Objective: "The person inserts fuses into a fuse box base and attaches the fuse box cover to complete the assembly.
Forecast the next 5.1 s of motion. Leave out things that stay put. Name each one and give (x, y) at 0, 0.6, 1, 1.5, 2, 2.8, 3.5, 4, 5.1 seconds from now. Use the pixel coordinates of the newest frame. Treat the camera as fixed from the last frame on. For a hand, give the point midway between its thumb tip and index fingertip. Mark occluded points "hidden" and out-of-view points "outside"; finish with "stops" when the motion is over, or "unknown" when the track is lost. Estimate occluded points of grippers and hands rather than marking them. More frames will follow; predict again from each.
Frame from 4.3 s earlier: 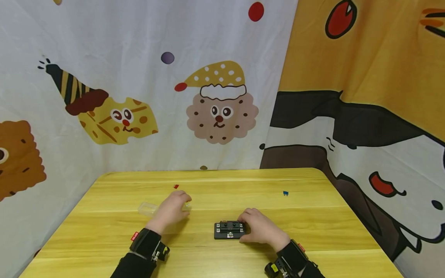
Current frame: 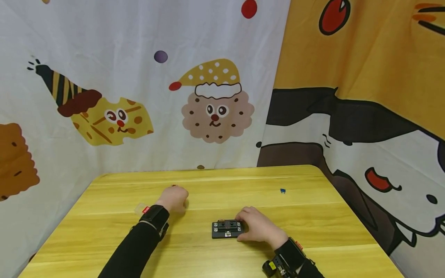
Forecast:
yellow blade fuse: hidden (191, 204) (195, 205) (199, 206) (205, 205) (214, 204) (217, 207) (220, 208) (224, 207)
left hand: (183, 205) (190, 206) (195, 208) (199, 208) (206, 208) (215, 207) (219, 209) (222, 210) (224, 208)
right hand: (238, 232) (238, 232) (238, 232) (240, 223) (237, 212) (229, 206) stops

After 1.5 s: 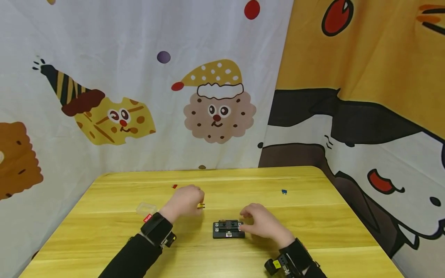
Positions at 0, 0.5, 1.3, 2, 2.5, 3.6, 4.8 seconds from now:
yellow blade fuse: (200, 205) (206, 205) (216, 204) (219, 207) (221, 208) (225, 207) (229, 200)
left hand: (201, 208) (208, 208) (217, 207) (220, 209) (223, 210) (225, 208) (226, 203)
right hand: (241, 224) (238, 212) (230, 206) (227, 208) (226, 208) (229, 208) (233, 201)

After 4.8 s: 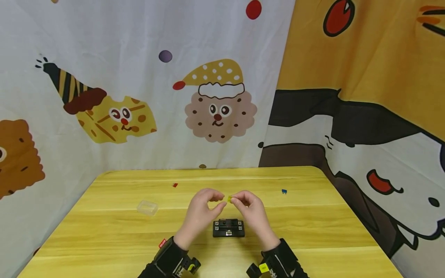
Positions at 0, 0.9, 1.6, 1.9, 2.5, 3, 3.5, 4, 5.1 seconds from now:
yellow blade fuse: (229, 199) (228, 200) (228, 200) (227, 200) (225, 201) (224, 203) (223, 208) (223, 214) (223, 221)
left hand: (226, 202) (229, 204) (228, 204) (226, 204) (224, 204) (223, 207) (223, 212) (223, 216) (223, 222)
right hand: (233, 200) (232, 202) (231, 203) (230, 203) (231, 207) (233, 212) (234, 218) (234, 222) (237, 228)

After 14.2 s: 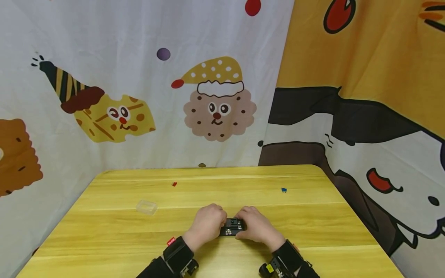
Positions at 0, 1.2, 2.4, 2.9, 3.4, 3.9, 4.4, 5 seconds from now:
left hand: (223, 224) (223, 222) (200, 199) (191, 193) (185, 189) (180, 186) (176, 184) (174, 184)

